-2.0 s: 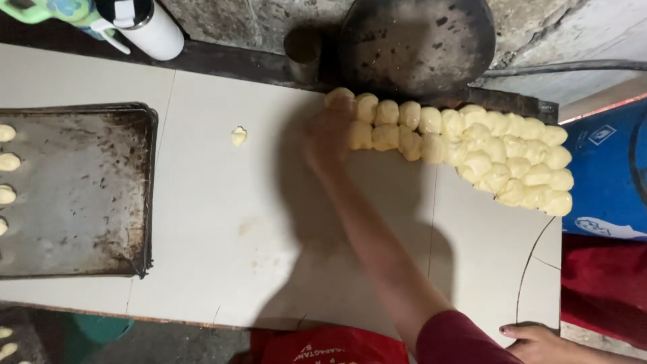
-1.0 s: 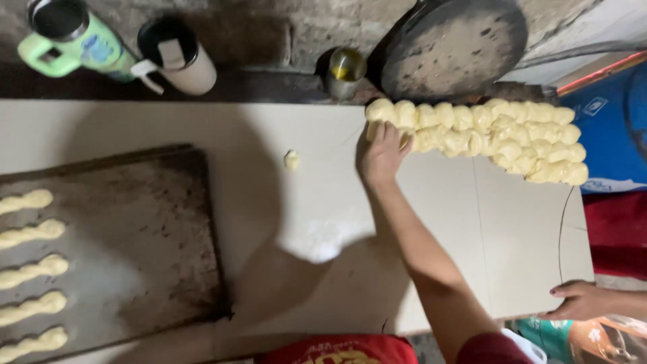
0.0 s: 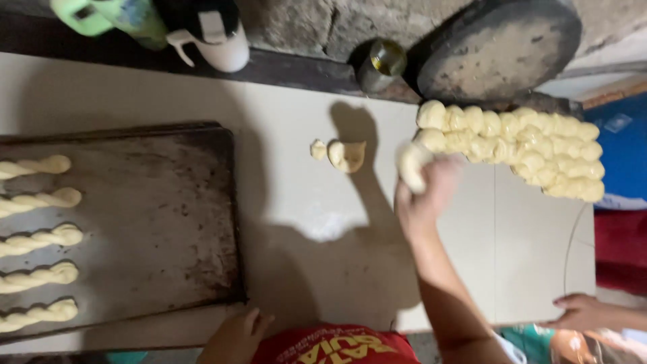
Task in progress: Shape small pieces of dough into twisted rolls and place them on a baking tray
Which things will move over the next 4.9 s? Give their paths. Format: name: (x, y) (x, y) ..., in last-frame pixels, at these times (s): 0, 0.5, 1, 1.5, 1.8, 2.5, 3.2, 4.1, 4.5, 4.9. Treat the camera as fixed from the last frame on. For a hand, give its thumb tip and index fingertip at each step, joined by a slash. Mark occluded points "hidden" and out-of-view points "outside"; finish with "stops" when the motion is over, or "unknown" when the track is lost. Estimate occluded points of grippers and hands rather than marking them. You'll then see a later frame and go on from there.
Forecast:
pale oval dough piece: (411, 167) (374, 146) stops
pale round dough ball: (431, 142) (418, 149) (412, 195) stops
pale round dough ball: (432, 115) (432, 115) (436, 115) (573, 212) (500, 199) stops
soft pale dough piece: (454, 118) (454, 118) (454, 118) (454, 118) (454, 118) (454, 118) (454, 118) (465, 282) (473, 283) (472, 251)
left hand: (275, 315)/(262, 338) (270, 318)/(255, 332) (278, 321)/(264, 336) (317, 314)/(309, 314) (316, 319)/(305, 313) (314, 333)/(300, 318) (311, 316)/(298, 299) (348, 352)/(335, 324) outside/(349, 353) outside
right hand: (416, 167)/(420, 170) (420, 158)/(419, 151) (422, 113)/(439, 105) (535, 225)/(552, 222) (416, 193)/(417, 184) (461, 176)/(464, 195) (433, 152)/(426, 148) (422, 297)/(458, 278) (423, 287)/(466, 262) (439, 238)/(468, 209)

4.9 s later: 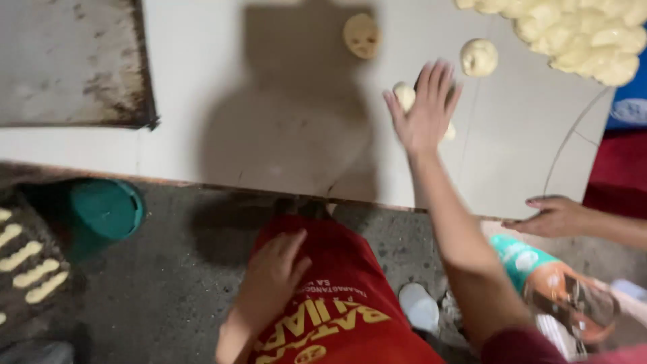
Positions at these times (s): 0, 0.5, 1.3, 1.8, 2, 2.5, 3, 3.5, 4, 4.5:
soft pale dough piece: (424, 112) (377, 172) (393, 149) (381, 137) (380, 97) (381, 150) (387, 139) (380, 128) (367, 154) (369, 142)
left hand: (308, 259)/(305, 232) (277, 277)/(274, 246) (372, 110)/(357, 86) (337, 126)/(321, 101) (332, 69)/(328, 35) (413, 88)/(405, 56) (341, 91)/(326, 60) (304, 88)/(293, 58) (360, 163)/(355, 131) (309, 140)/(283, 119)
right hand: (386, 92)/(431, 62) (397, 167)/(423, 160) (363, 183)/(397, 129) (397, 160)/(420, 127) (409, 64)/(448, 28) (435, 80)/(472, 39) (427, 97)/(465, 64) (454, 93)/(502, 74) (361, 180)/(369, 140) (422, 136)/(451, 113)

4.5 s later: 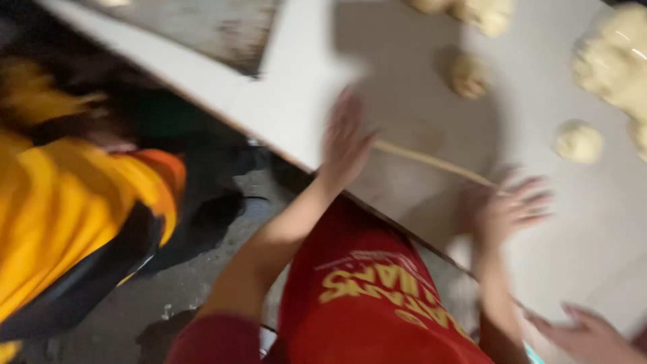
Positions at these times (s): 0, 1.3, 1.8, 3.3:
soft pale dough piece: (433, 161) (409, 163) (418, 162) (411, 169)
left hand: (377, 135)/(363, 105) (355, 140)/(349, 106) (344, 113)/(342, 92) (388, 198)/(393, 176)
right hand: (485, 178)/(525, 169) (466, 198)/(517, 190) (486, 212)/(526, 196) (419, 232)/(450, 193)

